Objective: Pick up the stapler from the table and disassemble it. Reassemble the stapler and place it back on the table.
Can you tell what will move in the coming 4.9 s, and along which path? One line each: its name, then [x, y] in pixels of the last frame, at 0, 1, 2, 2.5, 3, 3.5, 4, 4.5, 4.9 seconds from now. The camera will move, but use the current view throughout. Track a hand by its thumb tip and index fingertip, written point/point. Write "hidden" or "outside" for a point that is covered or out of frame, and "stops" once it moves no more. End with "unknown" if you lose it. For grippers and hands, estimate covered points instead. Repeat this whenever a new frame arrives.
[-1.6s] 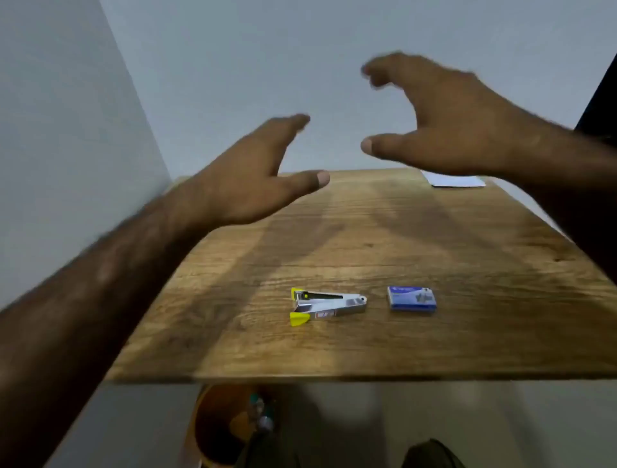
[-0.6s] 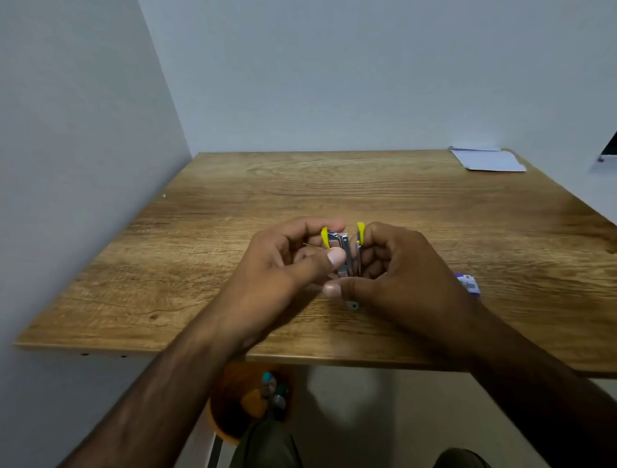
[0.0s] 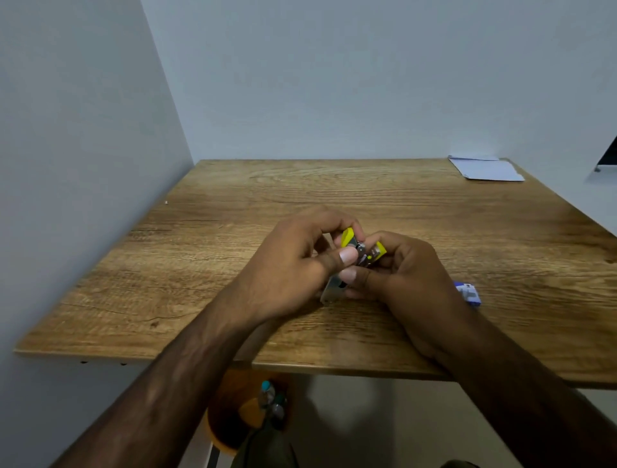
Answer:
metal stapler with yellow tips: [353, 262] [321, 281] [351, 279] [354, 282] [360, 284] [356, 285] [337, 286] [338, 283] [332, 262]
left hand: [353, 250]/[363, 240] [281, 265]/[281, 245] [355, 280]/[368, 273] [364, 283]/[367, 278] [359, 279]/[355, 281] [352, 282]/[346, 277] [332, 277]/[343, 277] [337, 284]/[340, 283] [335, 244]/[355, 247]
right hand: [343, 275]/[346, 260] [341, 281]/[345, 261] [357, 288]/[355, 273] [366, 290]/[363, 253] [367, 291]/[366, 257] [367, 292]/[370, 262] [365, 290]/[370, 264] [368, 281]/[365, 250] [356, 215]/[353, 187]

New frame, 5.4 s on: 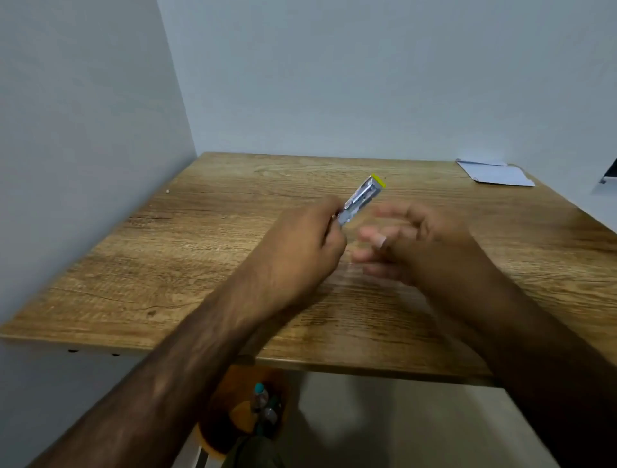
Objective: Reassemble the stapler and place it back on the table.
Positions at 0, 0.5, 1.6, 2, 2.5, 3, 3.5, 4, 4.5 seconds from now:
metal stapler with yellow tips: [344, 216] [406, 233] [388, 223] [347, 231] [341, 260] [328, 267] [330, 265] [365, 269] [360, 269]
left hand: [335, 223]/[348, 222] [385, 233]/[393, 205] [390, 202]/[399, 211] [362, 221]/[366, 229] [358, 267]/[365, 274] [338, 268]/[339, 278] [343, 262]/[340, 276] [363, 261]/[358, 268] [362, 260]/[353, 263]
right hand: [377, 234]/[373, 209] [376, 235]/[369, 211] [392, 228]/[364, 216] [396, 242]/[369, 237] [510, 267]/[496, 259] [611, 312]/[590, 299] [599, 311]/[584, 288] [597, 301]/[580, 278] [611, 308]/[595, 277]

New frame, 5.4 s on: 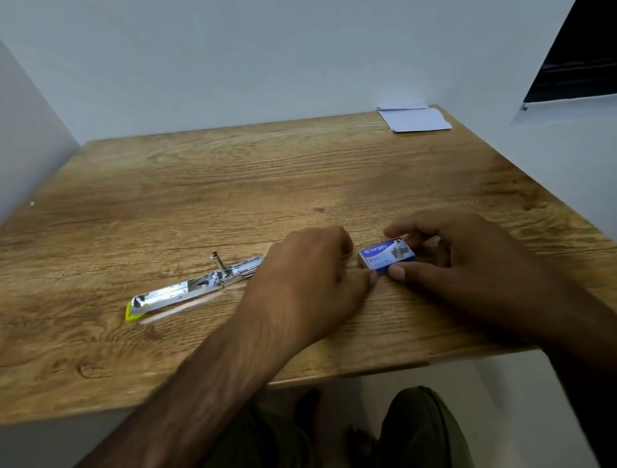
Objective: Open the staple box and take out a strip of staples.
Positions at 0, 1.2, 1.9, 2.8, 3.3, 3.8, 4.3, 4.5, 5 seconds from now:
small blue staple box: [387, 255] [388, 263] [371, 268] [365, 270] [363, 270] [371, 263] [373, 269] [375, 267] [344, 285]
short strip of staples: hidden hidden hidden hidden hidden [348, 266] [357, 240] [370, 233] [285, 221]
left hand: [376, 267]/[359, 246] [356, 295]/[338, 272] [358, 292]/[344, 271] [357, 291]/[344, 271] [357, 290]/[344, 271] [358, 289]/[344, 270] [358, 290]/[344, 263] [362, 291]/[346, 267] [278, 306]/[266, 307]
right hand: [387, 271]/[379, 231] [409, 272]/[395, 238] [344, 279]/[338, 273] [337, 272]/[347, 268] [336, 275]/[346, 269] [336, 277]/[327, 257] [344, 260]/[346, 237] [364, 246]/[363, 226] [284, 242]/[280, 219]

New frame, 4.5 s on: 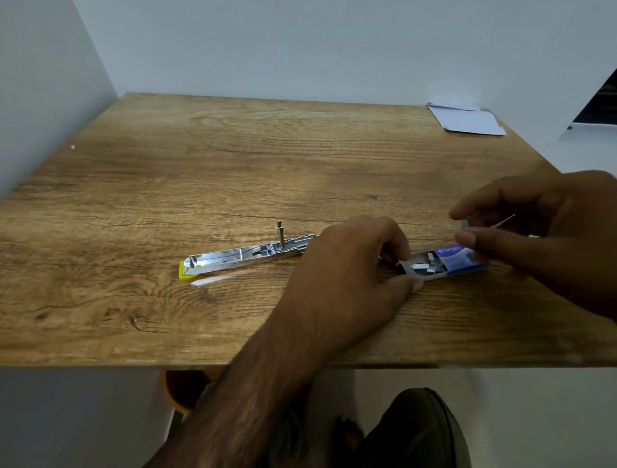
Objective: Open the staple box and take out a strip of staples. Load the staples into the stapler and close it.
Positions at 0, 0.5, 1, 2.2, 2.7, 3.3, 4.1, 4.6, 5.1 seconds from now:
metal stapler with yellow tips: [278, 249] [278, 249] [261, 251] [263, 253] [261, 253] [260, 252] [265, 252] [282, 250] [301, 238]
small blue staple box: [445, 262] [423, 275] stops
short strip of staples: [465, 224] [375, 199] [298, 236] hidden hidden hidden hidden hidden hidden
left hand: [427, 284]/[413, 257] [352, 286]/[343, 285] [251, 254]/[242, 233] [250, 258]/[247, 246] [250, 258]/[247, 246] [251, 258]/[249, 247] [250, 258]/[249, 246] [258, 257]/[229, 247] [311, 239]/[290, 229]
right hand: [465, 236]/[449, 217] [374, 221]/[367, 197] [296, 249]/[295, 233] [329, 265]/[306, 237] [310, 233]/[291, 206] [300, 235]/[289, 230] [340, 247]/[323, 241] [342, 245]/[332, 240] [327, 225]/[321, 205]

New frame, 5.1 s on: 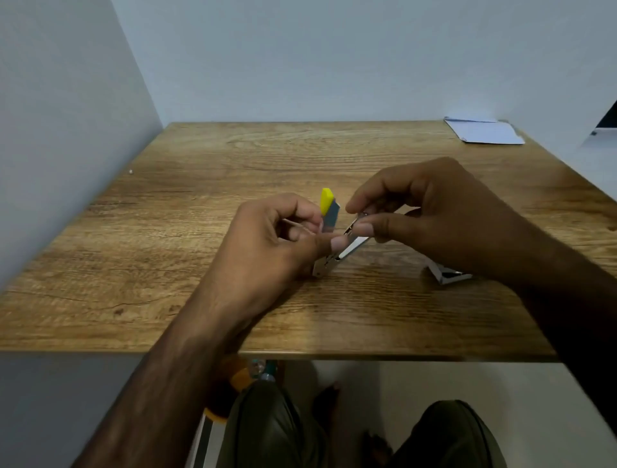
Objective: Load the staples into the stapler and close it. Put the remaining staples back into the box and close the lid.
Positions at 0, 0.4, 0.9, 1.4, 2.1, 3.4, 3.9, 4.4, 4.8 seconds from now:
metal stapler with yellow tips: [336, 241] [337, 237] [339, 238] [344, 230] [348, 238] [308, 255] stops
small blue staple box: [451, 274] [451, 274] [451, 274] [451, 274] [451, 274] [481, 263] [480, 267] stops
left hand: [344, 242]/[325, 235] [340, 235]/[332, 222] [351, 238]/[351, 227] [357, 232]/[352, 229] [352, 234]/[354, 236] [461, 274]/[467, 257] [460, 274]/[465, 255] [462, 269]/[462, 270] [466, 272]/[463, 270]
right hand: [358, 230]/[352, 213] [357, 224]/[356, 195] [356, 223]/[352, 204] [367, 221]/[359, 187] [466, 227]/[456, 197] [481, 272]/[464, 242] [478, 279]/[460, 252] stops

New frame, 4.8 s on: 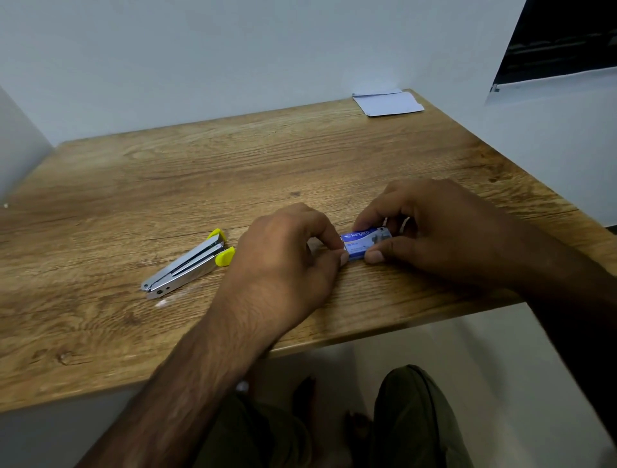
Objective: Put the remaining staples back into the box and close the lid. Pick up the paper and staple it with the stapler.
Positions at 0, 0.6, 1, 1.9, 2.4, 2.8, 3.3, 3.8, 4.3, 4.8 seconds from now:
small blue staple box: [365, 243] [362, 243] [361, 245] [367, 244] [362, 244] [363, 244] [365, 243] [365, 254] [360, 264] [360, 264]
left hand: [346, 251]/[343, 249] [340, 258]/[344, 247] [332, 263]/[338, 244] [339, 264]/[339, 255] [345, 273]/[329, 211] [334, 253]/[339, 246] [342, 256]/[341, 231] [357, 269]/[352, 233] [379, 141]/[374, 116] [392, 118]/[382, 118]
right hand: [363, 256]/[349, 231] [364, 258]/[350, 231] [364, 257]/[350, 231] [368, 258]/[347, 231] [361, 256]/[345, 226] [363, 259]/[346, 229] [363, 259]/[347, 229] [364, 272]/[345, 226] [395, 119]/[390, 90] [396, 119]/[396, 115]

